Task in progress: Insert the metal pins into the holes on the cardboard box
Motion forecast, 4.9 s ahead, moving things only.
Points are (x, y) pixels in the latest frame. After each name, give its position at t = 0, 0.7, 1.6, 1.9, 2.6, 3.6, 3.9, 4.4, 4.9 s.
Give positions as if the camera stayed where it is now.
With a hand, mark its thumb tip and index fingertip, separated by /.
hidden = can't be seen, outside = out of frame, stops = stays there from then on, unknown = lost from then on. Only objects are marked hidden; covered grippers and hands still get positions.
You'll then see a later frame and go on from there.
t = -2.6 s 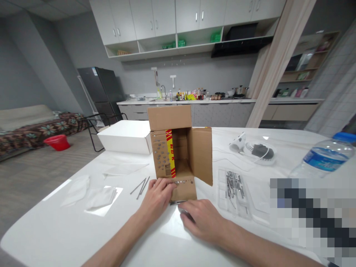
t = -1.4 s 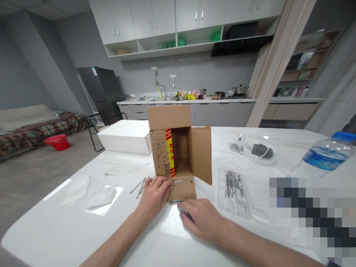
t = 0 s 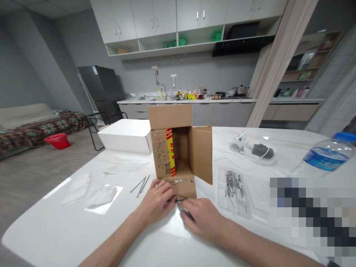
left hand: (174, 194)/(175, 197) (172, 190)/(176, 187) (173, 192)/(179, 185) (173, 191)/(178, 186) (173, 193)/(178, 184) (171, 187)/(176, 185) (172, 187)/(176, 185) (168, 187)/(171, 187) (174, 194)/(176, 197)

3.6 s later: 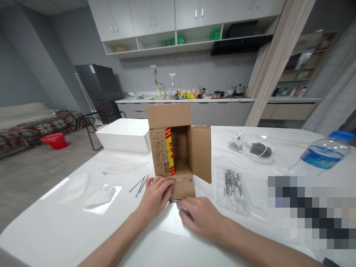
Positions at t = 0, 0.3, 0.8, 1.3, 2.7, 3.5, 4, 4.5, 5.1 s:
left hand: (170, 186)/(175, 184) (171, 186)/(175, 184) (166, 186)/(169, 186) (173, 194)/(175, 196) (173, 192)/(178, 186) (172, 190)/(177, 181) (172, 186)/(176, 182) (175, 181)/(174, 183) (174, 181)/(174, 184)

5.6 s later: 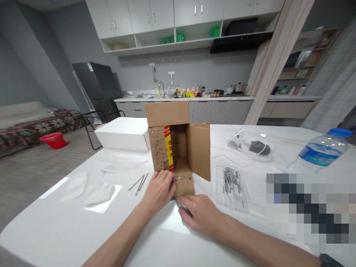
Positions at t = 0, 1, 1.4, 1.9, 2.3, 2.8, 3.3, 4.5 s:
left hand: (173, 181)/(174, 182) (176, 188)/(178, 190) (176, 194)/(176, 198) (174, 197)/(176, 200) (175, 194)/(177, 197) (174, 189)/(181, 184) (174, 188)/(182, 180) (177, 189)/(185, 181)

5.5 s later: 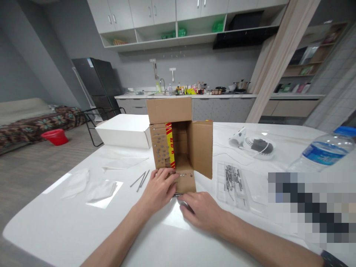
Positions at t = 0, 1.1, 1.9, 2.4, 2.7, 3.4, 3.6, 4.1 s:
thin metal pin: hidden (175, 194) (178, 191) (178, 186) (179, 189) hidden hidden hidden
left hand: (173, 182)/(179, 177) (175, 195)/(173, 197) (174, 191)/(173, 194) (170, 184)/(172, 186) (172, 187)/(172, 190) (175, 181)/(177, 178) (176, 179)/(178, 177) (177, 176)/(177, 178)

